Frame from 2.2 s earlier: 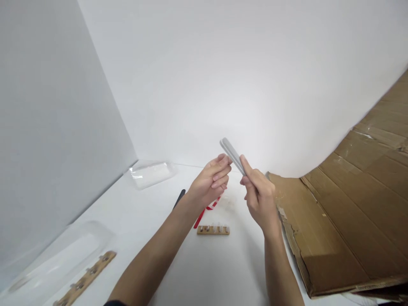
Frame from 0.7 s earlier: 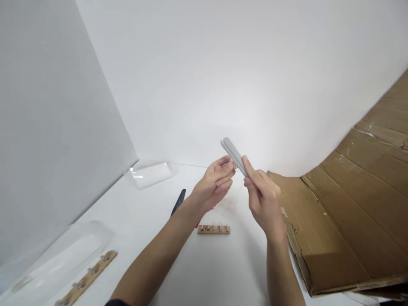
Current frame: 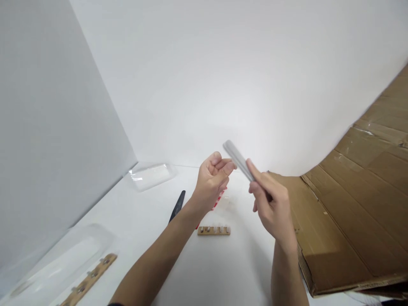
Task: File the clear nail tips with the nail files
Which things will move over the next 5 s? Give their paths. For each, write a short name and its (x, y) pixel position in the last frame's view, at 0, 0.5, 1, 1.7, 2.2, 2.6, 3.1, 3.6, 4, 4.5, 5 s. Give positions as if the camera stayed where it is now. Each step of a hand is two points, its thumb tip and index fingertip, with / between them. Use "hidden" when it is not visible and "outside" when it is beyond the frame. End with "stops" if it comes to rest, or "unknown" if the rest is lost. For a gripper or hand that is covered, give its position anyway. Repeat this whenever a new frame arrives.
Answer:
grey nail files: (241, 163) (248, 161) (244, 162) (239, 162) (232, 163) (237, 160) (232, 161) (238, 165) (247, 157) (249, 157) (252, 163)
clear nail tip: (235, 165) (234, 164) (235, 163) (229, 161) (225, 160) (224, 159) (226, 163) (228, 166) (230, 160) (231, 162) (232, 165)
left hand: (240, 163)/(215, 166) (236, 163)/(211, 172) (232, 163)/(212, 176) (226, 162)/(207, 177) (225, 160)/(204, 175) (224, 158)/(202, 173) (232, 160)/(207, 168) (234, 161)/(215, 168) (234, 161)/(215, 167) (234, 163)/(215, 169) (235, 166)/(216, 172)

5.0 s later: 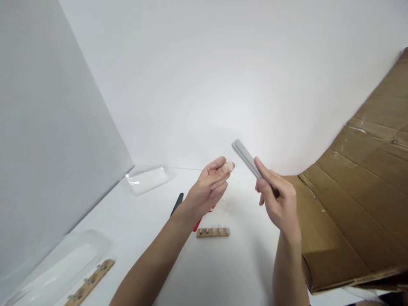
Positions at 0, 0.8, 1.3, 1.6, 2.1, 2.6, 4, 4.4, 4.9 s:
grey nail files: (250, 163) (258, 179) (266, 178) (266, 180) (261, 184) (249, 183) (234, 166) (234, 165) (241, 163)
right hand: (257, 179)/(250, 159) (269, 191)/(260, 178) (272, 194)/(263, 180) (271, 196)/(261, 183) (263, 198)/(252, 188) (261, 198)/(250, 188) (240, 181)/(236, 158) (238, 179)/(235, 156) (239, 177)/(241, 154)

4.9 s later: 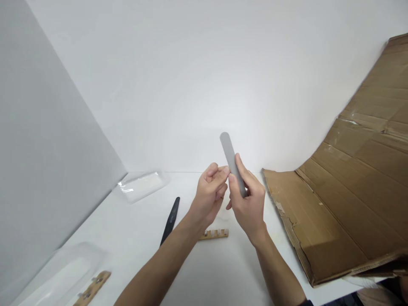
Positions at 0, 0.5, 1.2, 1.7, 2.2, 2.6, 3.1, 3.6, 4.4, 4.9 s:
grey nail files: (233, 163) (225, 167) (232, 165) (226, 168) (224, 169) (222, 169) (225, 168) (229, 166) (230, 166) (226, 169)
clear nail tip: (228, 171) (218, 168) (228, 172) (219, 168) (216, 167) (215, 167) (219, 168) (223, 171) (226, 174) (216, 167)
left hand: (232, 166)/(209, 177) (226, 164)/(204, 176) (231, 168)/(208, 177) (225, 164)/(203, 175) (224, 164)/(202, 175) (223, 166)/(200, 176) (224, 167)/(203, 177) (225, 167)/(204, 176) (227, 169)/(207, 178) (220, 165)/(201, 173)
right hand: (232, 178)/(232, 154) (228, 182)/(226, 158) (232, 183)/(232, 157) (228, 186)/(228, 159) (228, 186)/(227, 160) (227, 189)/(226, 162) (228, 188)/(229, 162) (230, 188)/(231, 160) (229, 186)/(231, 159) (231, 184)/(231, 159)

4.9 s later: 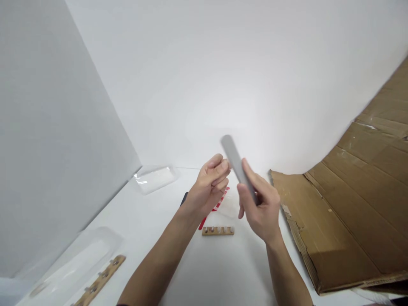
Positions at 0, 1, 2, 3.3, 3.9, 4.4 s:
grey nail files: (238, 167) (240, 156) (237, 159) (240, 162) stops
clear nail tip: (228, 164) (234, 165) (232, 163) (234, 165) stops
left hand: (233, 163)/(213, 170) (235, 164)/(219, 170) (230, 163)/(212, 176) (228, 164)/(223, 185) (230, 165)/(218, 186) (231, 165)/(218, 185)
right hand: (242, 182)/(243, 157) (246, 178)/(242, 153) (247, 175)/(241, 152) (250, 176)/(243, 154) stops

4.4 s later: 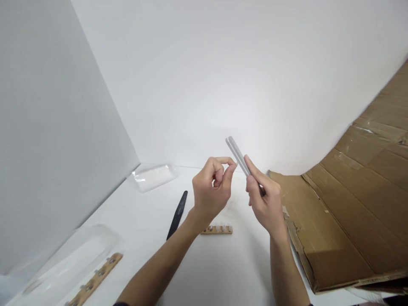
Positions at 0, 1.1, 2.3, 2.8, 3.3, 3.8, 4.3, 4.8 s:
grey nail files: (242, 162) (243, 160) (237, 165) (237, 167) (238, 166) (241, 165) (271, 155) (267, 156)
clear nail tip: (237, 165) (231, 161) (233, 170) (230, 167) (234, 170) (239, 172) (251, 177) (252, 179)
left hand: (230, 166)/(218, 184) (233, 162)/(215, 169) (244, 164)/(220, 170) (240, 163)/(215, 170) (241, 165)/(222, 172) (245, 168)/(220, 172) (252, 176)/(228, 175) (252, 175)/(232, 174)
right hand: (250, 178)/(244, 156) (251, 181)/(244, 158) (244, 181)/(239, 158) (245, 183)/(240, 159) (244, 183)/(241, 159) (248, 181)/(246, 157) (262, 168)/(255, 164) (255, 170)/(256, 183)

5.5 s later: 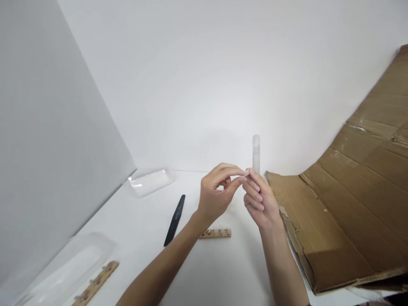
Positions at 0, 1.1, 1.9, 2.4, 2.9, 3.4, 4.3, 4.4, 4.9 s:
grey nail files: (256, 161) (231, 168) (231, 168) (234, 165) (240, 162) (236, 164) (238, 165) (242, 163) (237, 171)
clear nail tip: (246, 176) (225, 171) (226, 172) (229, 175) (237, 179) (232, 174) (234, 174) (239, 178) (230, 174)
left hand: (246, 177)/(247, 176) (225, 165)/(225, 174) (225, 165)/(224, 175) (227, 168)/(225, 178) (234, 172)/(231, 182) (229, 166)/(227, 179) (233, 167)/(229, 177) (238, 171)/(234, 181) (233, 166)/(230, 178)
right hand: (249, 168)/(255, 186) (237, 190)/(232, 162) (236, 190)/(232, 162) (235, 187)/(233, 160) (238, 186)/(236, 160) (236, 186)/(235, 160) (239, 186)/(237, 160) (243, 184)/(240, 159) (246, 190)/(241, 165)

